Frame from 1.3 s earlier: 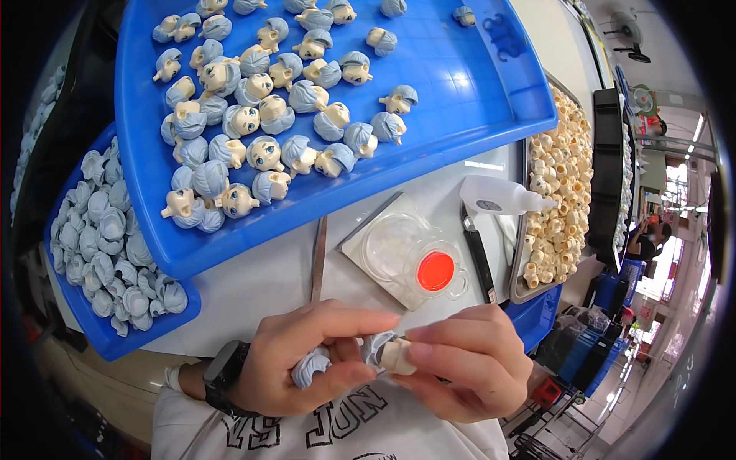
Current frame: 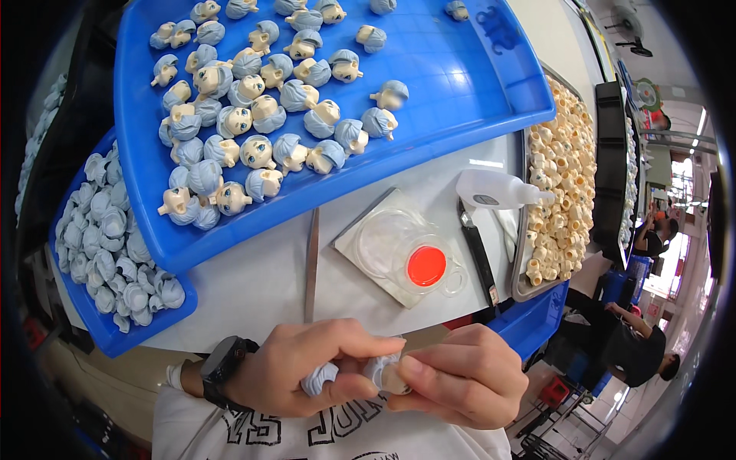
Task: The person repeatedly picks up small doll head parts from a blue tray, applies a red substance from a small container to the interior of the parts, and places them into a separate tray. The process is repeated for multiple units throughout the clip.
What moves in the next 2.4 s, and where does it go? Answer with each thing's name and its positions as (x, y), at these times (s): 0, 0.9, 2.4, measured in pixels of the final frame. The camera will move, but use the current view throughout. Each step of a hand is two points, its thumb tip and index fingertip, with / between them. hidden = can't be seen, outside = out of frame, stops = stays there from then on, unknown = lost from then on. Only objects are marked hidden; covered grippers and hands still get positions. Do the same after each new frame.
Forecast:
cream doll head with blue eyes: (396, 377) (389, 379) (291, 262)
light blue doll hair piece: (377, 371) (378, 385) (268, 266)
light blue doll hair piece: (319, 378) (320, 375) (231, 310)
left hand: (379, 405)/(391, 342) (378, 384)/(387, 300) (278, 295)/(312, 243)
right hand: (382, 392)/(405, 368) (352, 385)/(382, 348) (537, 281)/(547, 275)

